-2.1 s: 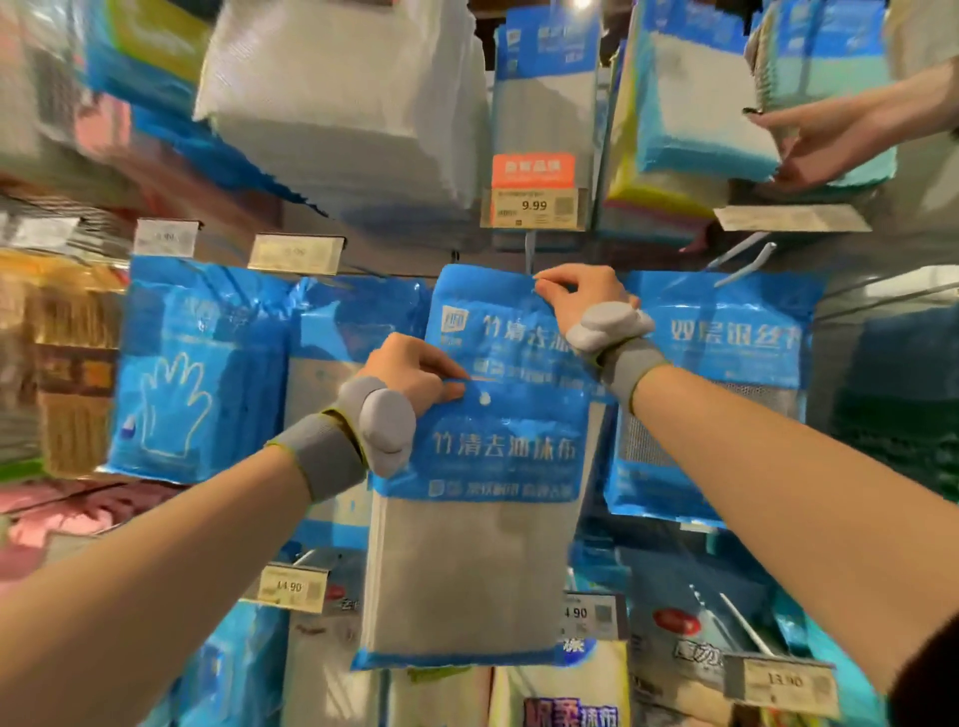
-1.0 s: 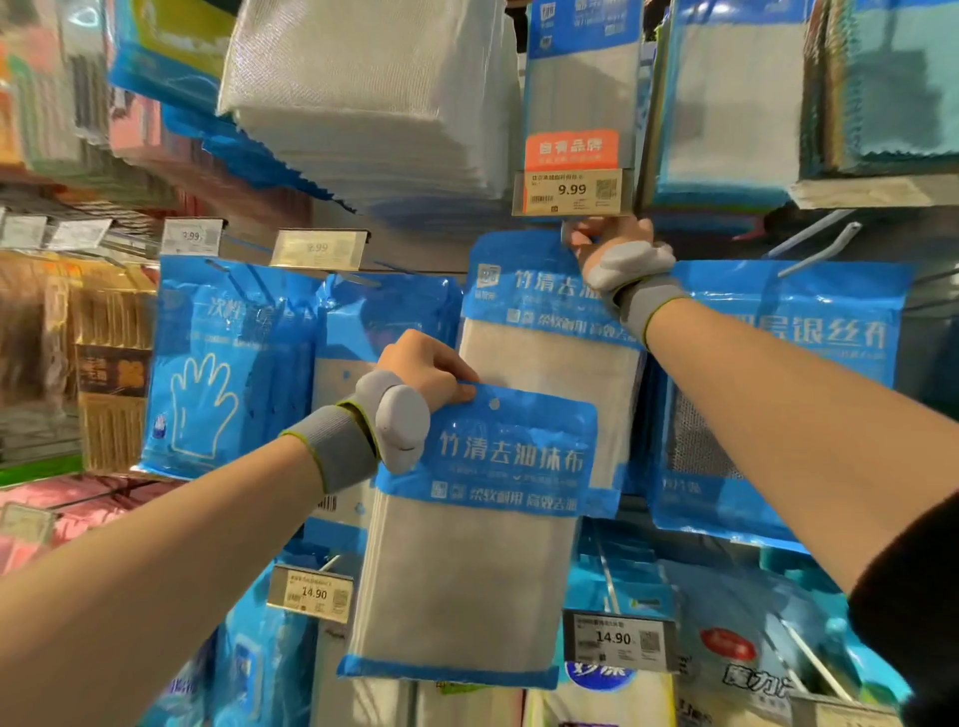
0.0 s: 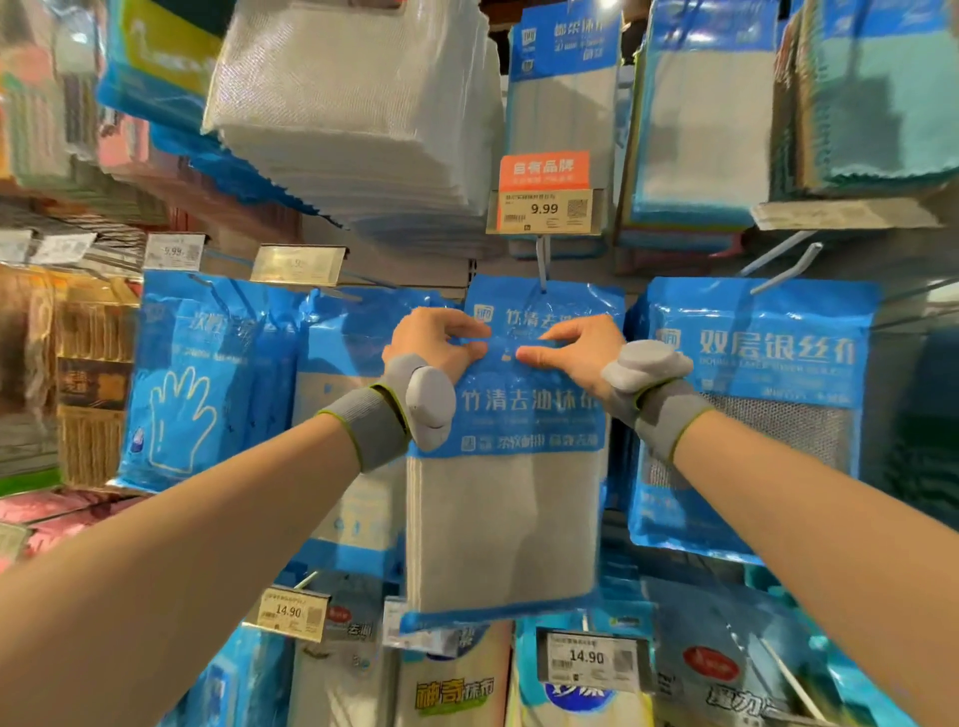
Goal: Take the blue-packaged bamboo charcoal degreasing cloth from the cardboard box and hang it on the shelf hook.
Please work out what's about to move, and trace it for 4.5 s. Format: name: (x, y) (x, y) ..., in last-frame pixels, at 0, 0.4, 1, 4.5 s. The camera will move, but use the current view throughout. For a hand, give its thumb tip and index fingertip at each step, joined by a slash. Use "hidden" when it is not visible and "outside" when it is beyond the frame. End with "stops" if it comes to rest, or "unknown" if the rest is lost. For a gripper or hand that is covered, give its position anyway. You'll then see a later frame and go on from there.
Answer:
blue pack of degreasing cloth: (506, 477) (535, 373) (524, 389) hidden
left hand: (487, 336)/(484, 314) (486, 342)/(439, 285) (471, 369)/(430, 324) outside
right hand: (511, 349)/(531, 344) (552, 242)/(565, 235) (553, 267)/(596, 240) unknown

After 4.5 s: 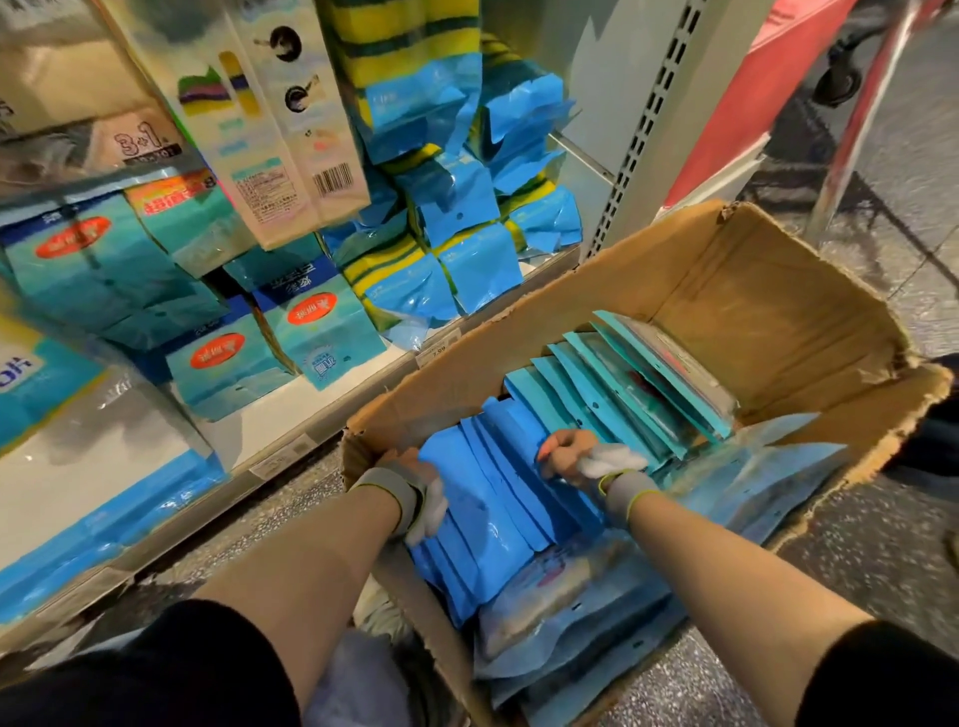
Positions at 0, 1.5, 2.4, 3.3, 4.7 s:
blue pack of degreasing cloth: (498, 487) (257, 285) hidden hidden hidden

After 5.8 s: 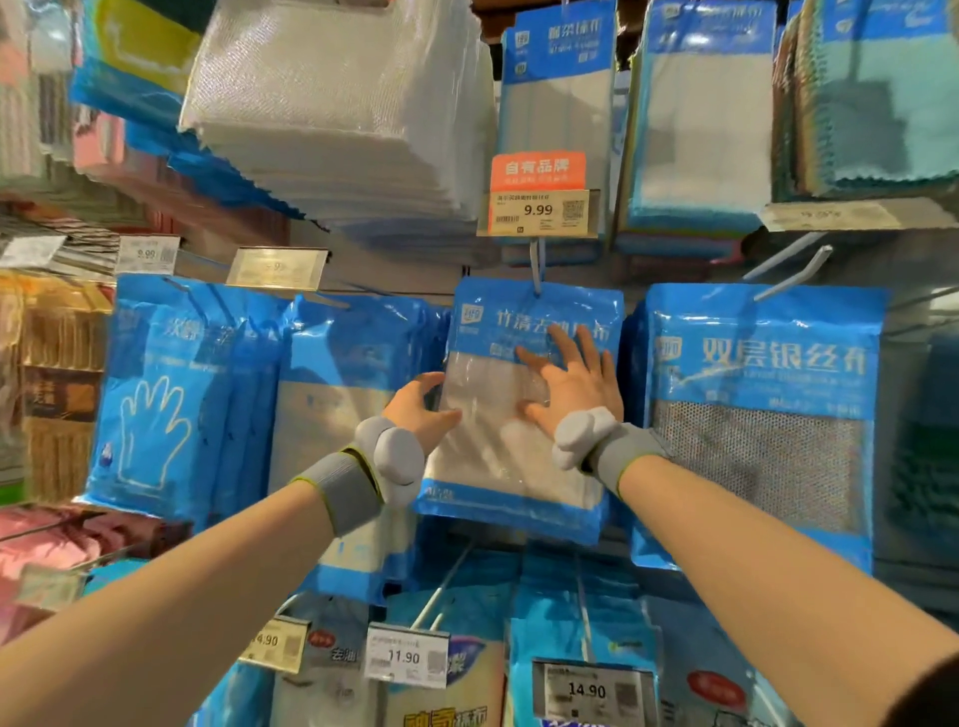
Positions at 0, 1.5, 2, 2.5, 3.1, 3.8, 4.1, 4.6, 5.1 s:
blue pack of degreasing cloth: hidden hidden hidden outside hidden outside outside (583, 551) (511, 364)
blue pack of degreasing cloth: hidden outside outside hidden outside outside outside outside (499, 587)

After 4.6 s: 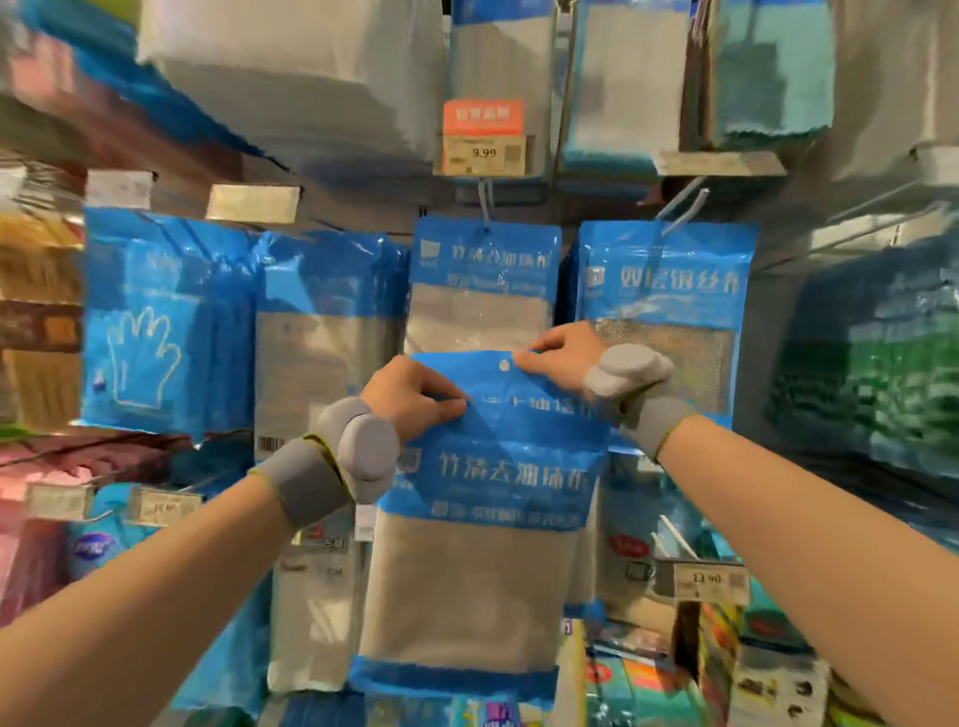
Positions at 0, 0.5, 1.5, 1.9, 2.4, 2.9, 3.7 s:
blue pack of degreasing cloth: (517, 420) (461, 283) (479, 300) (474, 307) (481, 298) hidden hidden
blue pack of degreasing cloth: (479, 552) (455, 443) (438, 447) (424, 456) (453, 400) (463, 297) (476, 315)
left hand: (460, 402)/(469, 396) (431, 303)/(440, 296) (418, 309)/(429, 307) (411, 318)/(423, 318) (424, 252)/(423, 243) (410, 255)/(387, 184) (419, 300)/(402, 244)
right hand: (512, 358)/(523, 374) (488, 168)/(498, 178) (494, 192)/(504, 191) (482, 297)/(467, 287) (471, 265)/(478, 271) (503, 171)/(505, 163) (464, 298)/(483, 239)

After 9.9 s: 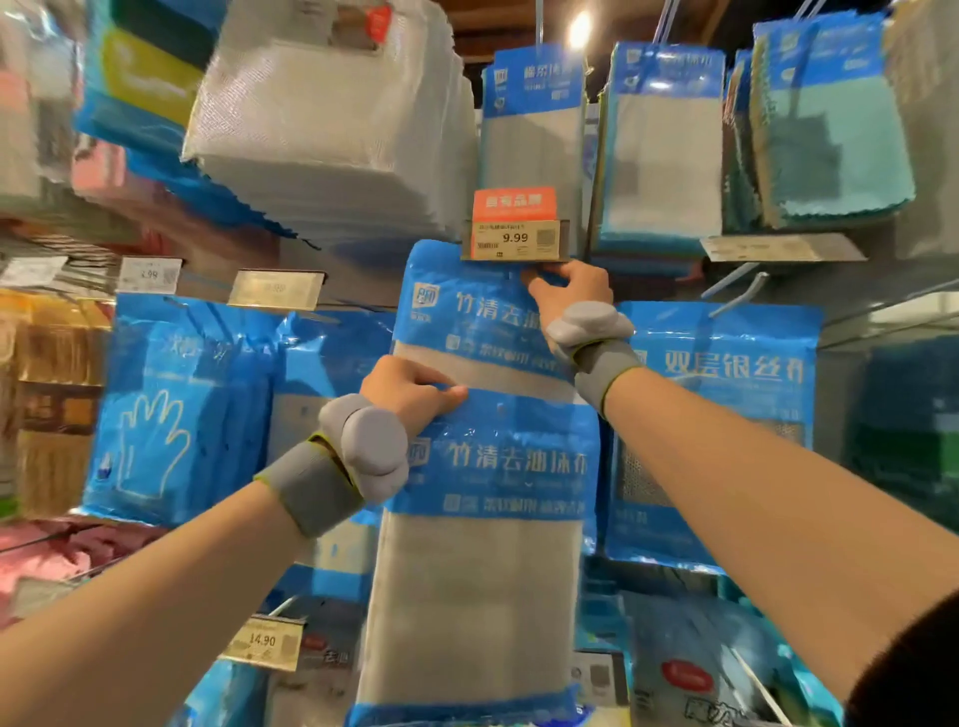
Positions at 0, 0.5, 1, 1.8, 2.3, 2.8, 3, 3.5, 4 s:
blue pack of degreasing cloth: (491, 367) (502, 362) (510, 392) hidden hidden hidden hidden hidden hidden
blue pack of degreasing cloth: (479, 562) (481, 555) (478, 564) (513, 425) (504, 420) (512, 412) (510, 411) (512, 401) (512, 401)
left hand: (465, 389)/(462, 390) (470, 390)/(469, 397) (466, 393)/(464, 397) (453, 289)/(417, 271) (475, 379)/(450, 302) (477, 416)/(446, 331) (479, 409)/(451, 330) (477, 437)/(466, 407) outside
right hand: (528, 271)/(535, 264) (541, 258)/(544, 262) (524, 308)/(553, 278) (524, 282)/(530, 276) (530, 305)/(569, 265) (517, 404)/(538, 347) (517, 405)/(539, 350) (573, 444)/(575, 433) outside

